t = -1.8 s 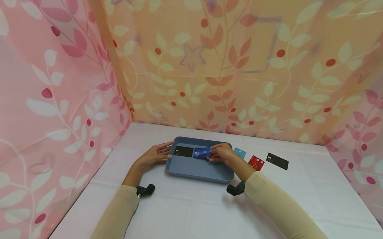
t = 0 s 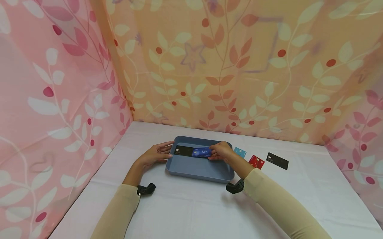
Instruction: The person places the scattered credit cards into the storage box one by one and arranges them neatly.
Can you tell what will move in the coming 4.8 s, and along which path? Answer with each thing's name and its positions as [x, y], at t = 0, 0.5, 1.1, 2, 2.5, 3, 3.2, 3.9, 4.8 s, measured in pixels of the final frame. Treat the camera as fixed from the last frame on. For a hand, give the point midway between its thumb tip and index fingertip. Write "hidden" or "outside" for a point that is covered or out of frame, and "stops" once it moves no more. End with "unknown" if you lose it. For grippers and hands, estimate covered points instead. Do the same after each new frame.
right hand: [210, 149] [210, 150] [210, 150] [211, 148] [217, 148] [228, 151] [233, 152] [247, 161] [252, 176]

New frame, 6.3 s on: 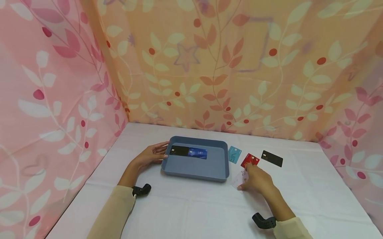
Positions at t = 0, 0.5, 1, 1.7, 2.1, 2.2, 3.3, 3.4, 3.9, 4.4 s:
pale pink patterned card: [242, 181] [242, 184] [243, 185] [246, 180] [248, 175] [248, 173] [245, 161] [245, 159] [241, 157] [235, 152]
right hand: [242, 181] [245, 182] [246, 180] [252, 175] [254, 170] [255, 169] [253, 159] [253, 158] [251, 155] [244, 150]

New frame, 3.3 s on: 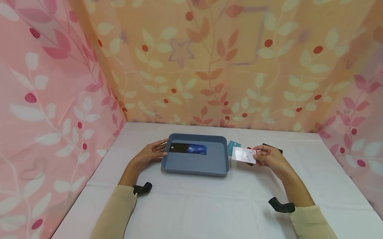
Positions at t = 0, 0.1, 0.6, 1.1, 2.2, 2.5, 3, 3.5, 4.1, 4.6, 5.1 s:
pale pink patterned card: [244, 155] [244, 154] [241, 152] [234, 147] [217, 143] [212, 143] [207, 146] [206, 148] stops
right hand: [253, 153] [253, 153] [250, 149] [244, 145] [226, 139] [220, 140] [215, 143] [213, 145] [211, 146] stops

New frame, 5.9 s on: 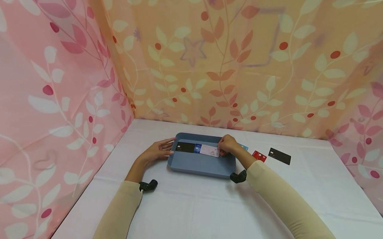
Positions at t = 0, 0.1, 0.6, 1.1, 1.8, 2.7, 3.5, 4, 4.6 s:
right hand: [218, 148] [218, 148] [215, 149] [216, 150] [231, 152] [251, 148] [260, 149] [260, 152] [258, 156]

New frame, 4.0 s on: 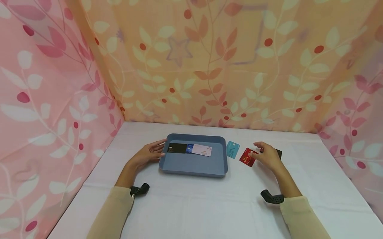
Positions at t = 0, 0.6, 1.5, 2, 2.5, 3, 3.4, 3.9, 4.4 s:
right hand: [252, 149] [250, 153] [248, 156] [251, 157] [250, 156] [252, 157] [254, 158] [254, 157] [257, 156]

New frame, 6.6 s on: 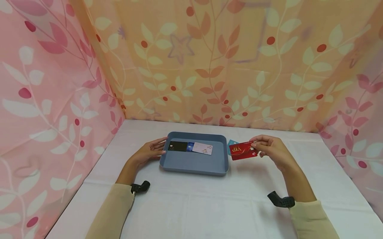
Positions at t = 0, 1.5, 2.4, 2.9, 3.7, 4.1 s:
red VIP card: [244, 151] [218, 161] [207, 160] [199, 157] [187, 160] [181, 159]
right hand: [251, 141] [225, 153] [213, 153] [205, 151] [192, 154] [187, 153]

